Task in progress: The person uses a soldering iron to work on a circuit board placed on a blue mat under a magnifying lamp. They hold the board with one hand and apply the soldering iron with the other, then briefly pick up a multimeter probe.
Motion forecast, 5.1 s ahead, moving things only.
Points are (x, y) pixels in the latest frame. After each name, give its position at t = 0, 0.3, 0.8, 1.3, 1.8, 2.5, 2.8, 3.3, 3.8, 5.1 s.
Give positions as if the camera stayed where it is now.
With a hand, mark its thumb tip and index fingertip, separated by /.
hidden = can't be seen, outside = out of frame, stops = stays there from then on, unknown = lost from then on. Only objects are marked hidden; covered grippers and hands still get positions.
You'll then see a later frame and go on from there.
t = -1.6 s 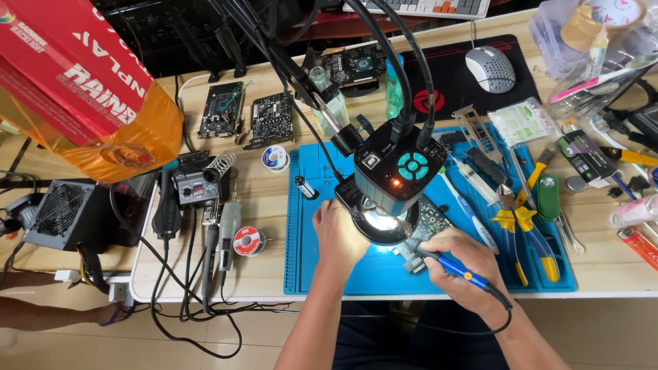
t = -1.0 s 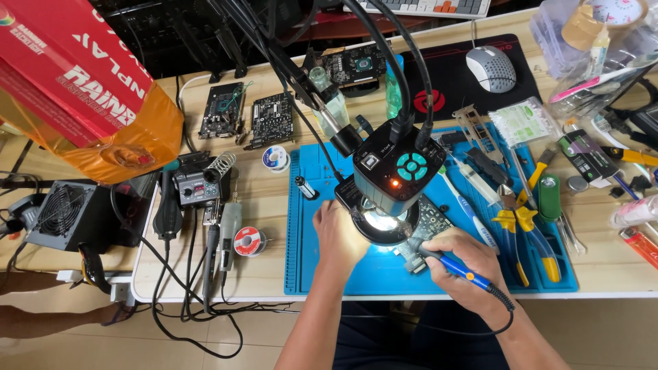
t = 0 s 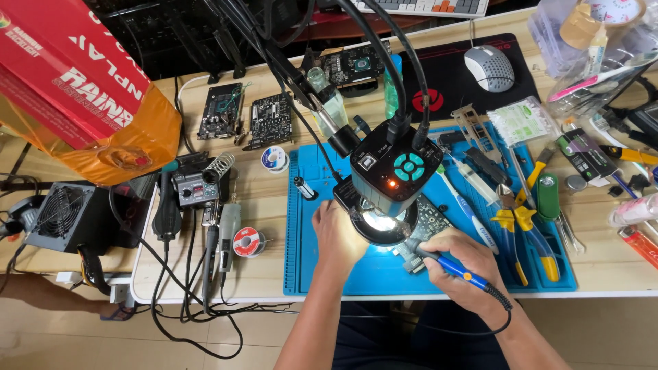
blue soldering iron: (454, 267) (454, 267) (454, 268) (455, 268) (458, 268) (461, 267) (463, 265) (469, 257) (459, 255) (455, 254)
left hand: (362, 225)/(361, 215) (364, 224)/(360, 216) (363, 223)/(360, 217) (363, 223)/(360, 215) (365, 222)/(360, 210) (357, 220)/(357, 210) (358, 236)/(359, 226) (350, 231)/(352, 225) (366, 241)/(363, 232) (359, 239)/(361, 241)
right hand: (426, 258)/(421, 250) (426, 258)/(421, 250) (426, 258)/(422, 249) (425, 257)/(423, 249) (429, 255)/(427, 248) (434, 254)/(431, 245) (434, 252)/(434, 239) (440, 242)/(437, 223) (428, 245)/(431, 220) (429, 246)/(428, 224)

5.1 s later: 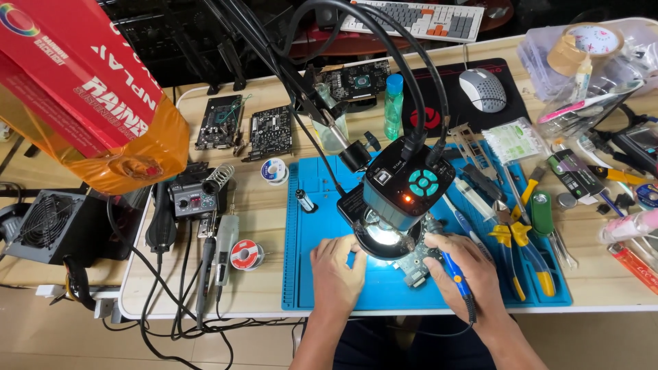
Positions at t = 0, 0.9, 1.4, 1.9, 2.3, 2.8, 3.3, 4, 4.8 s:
left hand: (357, 254)/(358, 255) (355, 253)/(360, 251) (354, 253)/(358, 246) (349, 255)/(346, 245) (353, 253)/(346, 240) (394, 270)/(353, 223) (402, 271)/(361, 225) (402, 271)/(365, 220) (391, 275)/(364, 222)

